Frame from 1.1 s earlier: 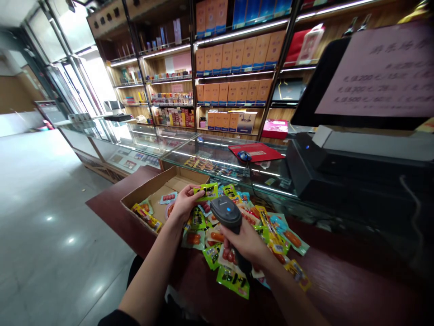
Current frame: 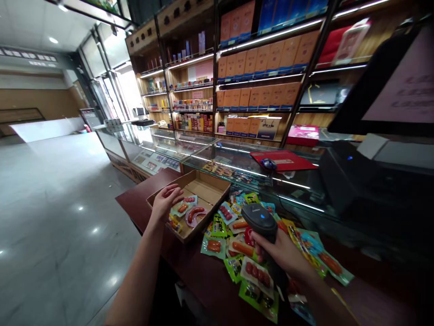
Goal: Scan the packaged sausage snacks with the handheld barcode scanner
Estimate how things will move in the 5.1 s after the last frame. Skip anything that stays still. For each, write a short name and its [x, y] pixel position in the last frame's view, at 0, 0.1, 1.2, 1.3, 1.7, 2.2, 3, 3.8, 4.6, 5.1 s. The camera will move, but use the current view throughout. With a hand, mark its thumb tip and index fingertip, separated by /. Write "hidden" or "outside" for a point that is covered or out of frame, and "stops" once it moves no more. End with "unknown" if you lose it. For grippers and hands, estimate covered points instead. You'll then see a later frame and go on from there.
handheld barcode scanner: [261, 226] [270, 226] [324, 228] [323, 227] [285, 227] [251, 233] [248, 233] [251, 231] [339, 284] [331, 321]
small yellow snack packet: hidden hidden hidden hidden [236, 200] [224, 200] [223, 200] [179, 182] [166, 208] [166, 208]
left hand: [180, 189]/[178, 186] [190, 191]/[188, 188] [269, 238]/[275, 236] [267, 231]/[271, 231] [247, 205]/[243, 197] [234, 204]/[231, 198] [232, 204]/[228, 198] [182, 183]/[178, 182] [272, 237]/[278, 236] [280, 253]/[283, 246]
right hand: [249, 232]/[255, 240] [256, 230]/[261, 238] [305, 232]/[309, 240] [303, 232]/[307, 240] [273, 235]/[276, 235] [240, 240]/[248, 247] [237, 240]/[245, 247] [239, 236]/[246, 240] [311, 275]/[318, 289] [302, 305]/[308, 318]

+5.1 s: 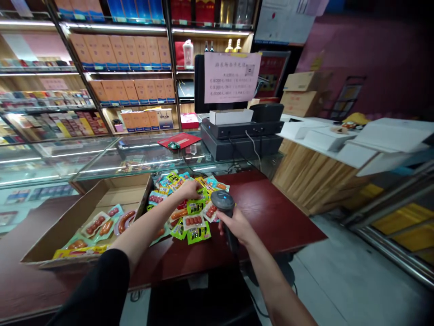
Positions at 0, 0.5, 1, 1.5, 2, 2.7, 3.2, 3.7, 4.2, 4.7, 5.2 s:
handheld barcode scanner: [224, 207] [215, 229] [208, 223] [205, 215] [203, 216] [185, 217] [204, 204] [210, 199] [216, 201] [186, 214] [180, 219]
green sausage packet: hidden [194, 188] [190, 187] [193, 184] [192, 184] [145, 209] [104, 231] stops
green sausage packet: hidden hidden hidden hidden hidden hidden [196, 206] [196, 206] [182, 202] [166, 197] [165, 194]
left hand: [201, 199]/[201, 193] [194, 198]/[193, 187] [188, 195]/[185, 190] [188, 189]/[186, 185] [186, 189]/[184, 185] [82, 199]/[80, 198] [173, 207]/[178, 202] [198, 207]/[193, 199] [199, 211]/[205, 198] [162, 196]/[161, 194] [158, 197]/[156, 196]
right hand: [213, 211]/[218, 216] [204, 235]/[211, 241] [196, 231]/[198, 233] [194, 221]/[197, 228] [192, 222]/[194, 228] [172, 222]/[176, 227] [192, 209]/[196, 216] [200, 203]/[202, 210] [206, 206]/[207, 211] [175, 222]/[179, 228] [167, 227]/[175, 235]

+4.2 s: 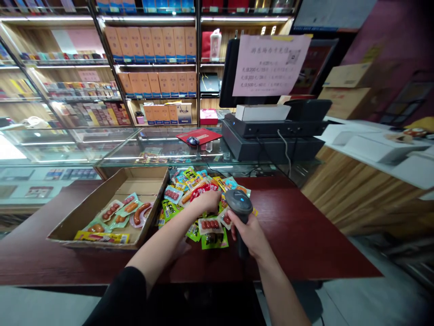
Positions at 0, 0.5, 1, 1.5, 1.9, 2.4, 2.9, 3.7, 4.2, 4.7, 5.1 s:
handheld barcode scanner: [239, 207] [204, 217] [197, 222] [200, 221] [198, 218] [182, 215] [219, 205] [236, 196] [233, 202] [233, 201] [230, 198]
green sausage packet: [198, 201] [182, 194] [182, 191] [185, 191] [172, 187] [143, 195] [115, 203] stops
red curved sausage pack: hidden hidden hidden hidden hidden hidden [196, 195] [201, 195] [190, 194] [196, 205] [196, 203]
left hand: [216, 214]/[223, 201] [179, 194]/[177, 191] [176, 194]/[173, 192] [178, 193]/[174, 191] [162, 191]/[158, 190] [102, 196]/[100, 194] [177, 185]/[174, 182] [198, 201]/[194, 192] [188, 197]/[189, 194] [195, 206]/[191, 195] [196, 214]/[197, 198]
right hand: [227, 211]/[227, 217] [191, 224]/[194, 230] [184, 230]/[190, 239] [186, 229]/[192, 238] [184, 228]/[190, 235] [169, 222]/[176, 227] [206, 210]/[213, 223] [226, 199]/[229, 207] [222, 205]/[228, 215] [222, 204]/[226, 212] [221, 201]/[225, 210]

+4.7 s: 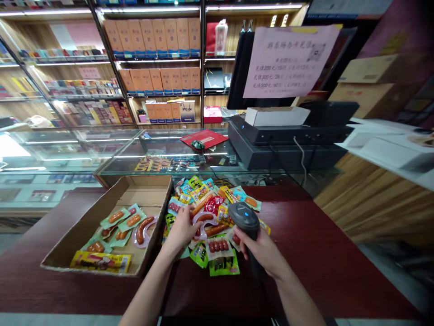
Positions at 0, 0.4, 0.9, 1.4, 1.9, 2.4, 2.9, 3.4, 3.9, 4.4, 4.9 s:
handheld barcode scanner: [245, 224] [242, 220] [237, 217] [242, 218] [242, 221] [242, 222] [228, 213] [214, 203] [206, 212] [217, 208] [255, 211]
red curved sausage pack: [203, 222] [202, 221] [203, 222] [197, 209] [203, 207] [201, 201] [191, 184] [190, 185] [133, 200] [111, 233] [111, 233]
left hand: [201, 222]/[196, 208] [203, 232]/[203, 214] [201, 236]/[209, 221] [192, 210]/[189, 202] [197, 212]/[195, 206] [193, 200]/[191, 198] [182, 185]/[180, 181] [181, 185]/[179, 180] [124, 203]/[124, 197] [120, 210]/[120, 204] [201, 201]/[201, 196]

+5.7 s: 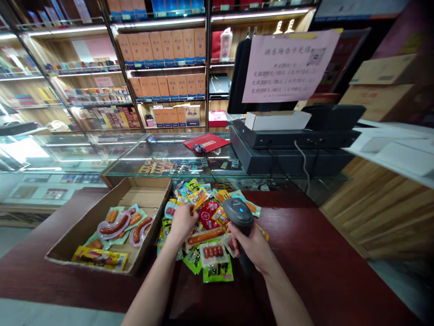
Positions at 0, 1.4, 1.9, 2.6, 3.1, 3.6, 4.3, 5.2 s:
handheld barcode scanner: [239, 219] [210, 205] [210, 209] [194, 213] [214, 211] [260, 218] [258, 221] [234, 219]
long yellow sausage packet: [200, 201] [201, 199] [200, 200] [136, 203] [150, 193] stops
red curved sausage pack: [208, 214] [208, 214] [208, 214] [208, 214] [208, 214] [208, 214] [207, 216] [198, 195]
left hand: [194, 213]/[197, 214] [200, 202]/[201, 198] [197, 205]/[199, 199] [117, 196]/[119, 190] [165, 199]/[164, 192] [206, 210]/[211, 201] [204, 214]/[205, 203] [191, 199]/[190, 197]
right hand: [228, 222]/[231, 233] [198, 210]/[203, 219] [196, 215]/[202, 223] [181, 219]/[189, 226] [200, 216]/[208, 226] [246, 219]/[248, 231] [245, 223]/[248, 236] [221, 226]/[227, 239]

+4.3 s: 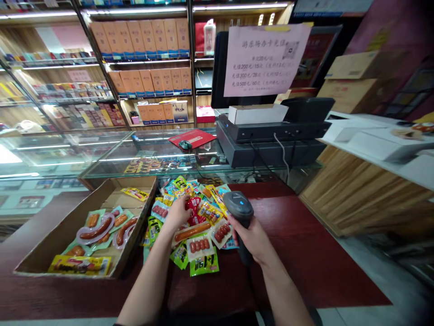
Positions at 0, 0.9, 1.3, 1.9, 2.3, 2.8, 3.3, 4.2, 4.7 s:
handheld barcode scanner: [239, 212] [216, 212] [197, 217] [196, 219] [184, 214] [176, 213] [226, 209] [243, 214] [237, 216]
red curved sausage pack: [195, 211] [185, 191] [183, 191] [183, 191] [143, 189] [121, 202] stops
left hand: [191, 210]/[192, 198] [174, 196]/[174, 193] [172, 197]/[171, 194] [168, 197]/[168, 194] [117, 199]/[120, 196] [93, 206]/[95, 203] [179, 196]/[178, 193] [208, 215]/[199, 212] [210, 210]/[205, 207]
right hand: [227, 215]/[231, 227] [203, 220]/[210, 231] [184, 223]/[191, 233] [182, 226]/[189, 233] [170, 222]/[179, 231] [162, 220]/[170, 228] [212, 212]/[218, 222] [232, 215]/[236, 226] [226, 218]/[230, 229]

